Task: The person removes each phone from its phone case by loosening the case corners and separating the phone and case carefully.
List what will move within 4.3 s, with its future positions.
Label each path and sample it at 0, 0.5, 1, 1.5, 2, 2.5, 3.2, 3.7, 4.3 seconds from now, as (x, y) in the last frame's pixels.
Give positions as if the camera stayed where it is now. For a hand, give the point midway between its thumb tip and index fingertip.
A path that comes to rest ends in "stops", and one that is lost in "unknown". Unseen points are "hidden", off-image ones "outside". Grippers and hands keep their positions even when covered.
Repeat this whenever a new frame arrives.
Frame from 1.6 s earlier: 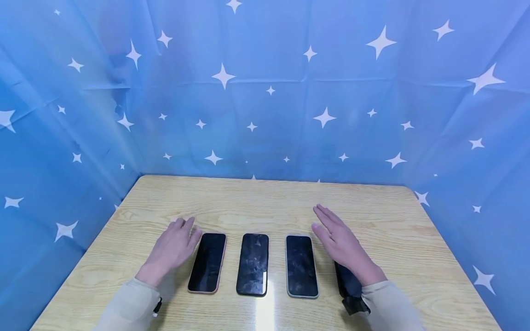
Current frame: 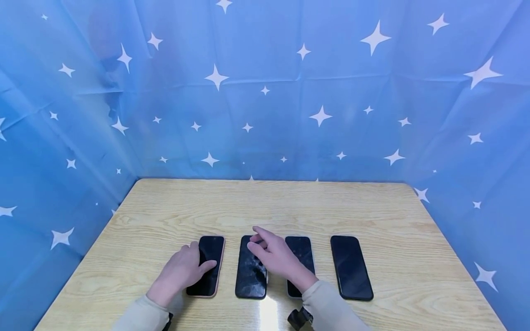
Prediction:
pink phone case: (206, 267) (206, 267) (207, 266) (213, 262) (231, 244) (256, 231) (273, 228) (278, 224) (277, 225)
black smartphone with greenish edge: (206, 266) (206, 266) (207, 265) (213, 262) (231, 243) (256, 230) (273, 227) (278, 223) (277, 224)
left hand: (210, 254) (209, 255) (212, 262) (213, 253) (231, 238) (256, 224) (271, 222) (279, 231) (275, 234)
right hand: (257, 235) (255, 236) (250, 238) (255, 236) (267, 225) (280, 209) (293, 203) (299, 199) (299, 199)

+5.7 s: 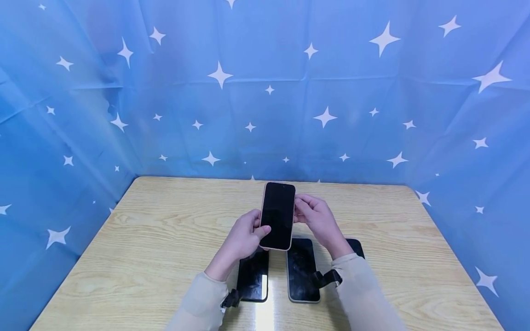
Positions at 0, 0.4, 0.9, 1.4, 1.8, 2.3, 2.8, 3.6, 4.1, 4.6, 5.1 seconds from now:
pink phone case: (277, 216) (274, 211) (268, 207) (266, 203) (268, 204) (265, 204) (264, 204) (262, 206) (265, 207) (258, 212) (252, 211)
black smartphone with greenish edge: (277, 215) (274, 210) (269, 206) (266, 202) (268, 203) (265, 203) (265, 203) (264, 205) (268, 206) (267, 209) (273, 207)
left hand: (276, 226) (273, 220) (268, 215) (266, 213) (267, 214) (266, 213) (266, 214) (265, 215) (268, 216) (263, 220) (254, 220)
right hand: (299, 201) (293, 206) (288, 220) (285, 229) (286, 229) (285, 226) (285, 229) (288, 230) (285, 229) (287, 229) (292, 227)

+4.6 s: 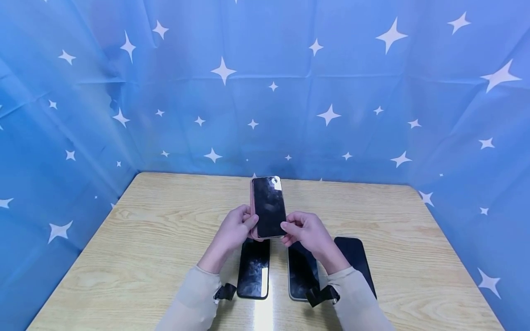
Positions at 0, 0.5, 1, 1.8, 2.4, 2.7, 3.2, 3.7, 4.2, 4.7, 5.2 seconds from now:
pink phone case: (260, 210) (254, 209) (246, 212) (228, 223) (222, 228) stops
black smartphone with greenish edge: (269, 207) (275, 205) (277, 205) (285, 204) (290, 203) (290, 203) (288, 202) (284, 203) (277, 203) stops
left hand: (264, 218) (256, 218) (244, 221) (226, 231) (219, 236) (219, 237) stops
right hand: (289, 227) (293, 225) (296, 224) (301, 221) (306, 219) (307, 219) (303, 217) (298, 215) (292, 215) (291, 219) (291, 221)

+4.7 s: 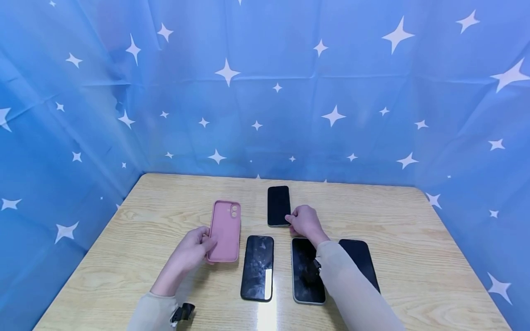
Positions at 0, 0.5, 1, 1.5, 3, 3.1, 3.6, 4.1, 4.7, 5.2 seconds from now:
pink phone case: (224, 232) (224, 233) (223, 237) (221, 249) (218, 263) stops
left hand: (222, 240) (220, 241) (220, 245) (219, 257) (212, 271) (212, 271) (213, 267) (225, 261) (246, 262) (253, 263)
right hand: (295, 221) (295, 223) (297, 219) (300, 218) (299, 215) (299, 215) (295, 221) (286, 235) (281, 246) (281, 255)

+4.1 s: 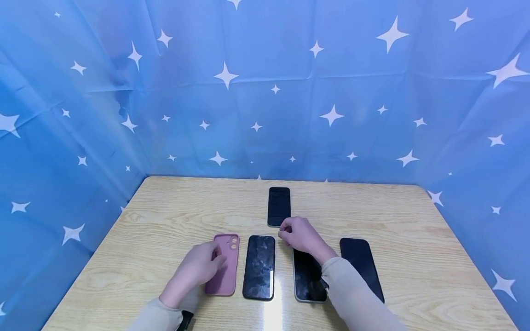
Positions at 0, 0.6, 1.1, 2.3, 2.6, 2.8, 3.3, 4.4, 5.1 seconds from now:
black smartphone with silver edge: (259, 268) (259, 268) (259, 267) (262, 255) (265, 246) (266, 241) (270, 229) (284, 220) (283, 224)
black phone case: (259, 268) (259, 268) (259, 267) (262, 255) (265, 246) (266, 241) (270, 229) (284, 220) (283, 224)
left hand: (226, 260) (248, 261) (254, 263) (253, 257) (257, 257) (260, 255) (264, 245) (282, 235) (282, 239)
right hand: (286, 235) (282, 246) (282, 254) (281, 234) (286, 227) (288, 223) (293, 212) (303, 194) (303, 199)

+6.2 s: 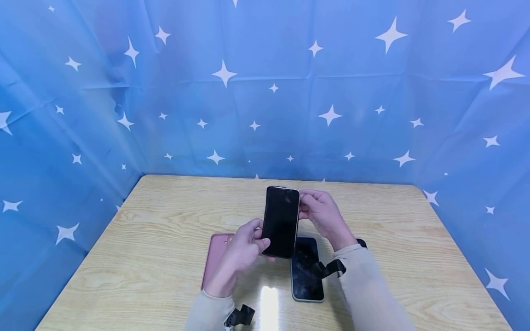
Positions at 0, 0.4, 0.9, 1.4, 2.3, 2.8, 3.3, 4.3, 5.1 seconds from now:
black smartphone with silver edge: (281, 222) (274, 214) (269, 206) (266, 205) (268, 207) (267, 207) (267, 209) (270, 212) (273, 211)
black phone case: (281, 222) (274, 214) (269, 206) (266, 205) (268, 207) (267, 207) (266, 209) stops
left hand: (278, 238) (274, 228) (269, 221) (266, 219) (267, 222) (267, 222) (267, 223) (269, 226) (269, 226)
right hand: (301, 198) (296, 201) (290, 215) (287, 228) (288, 231) (287, 231) (289, 230) (292, 239) (293, 233)

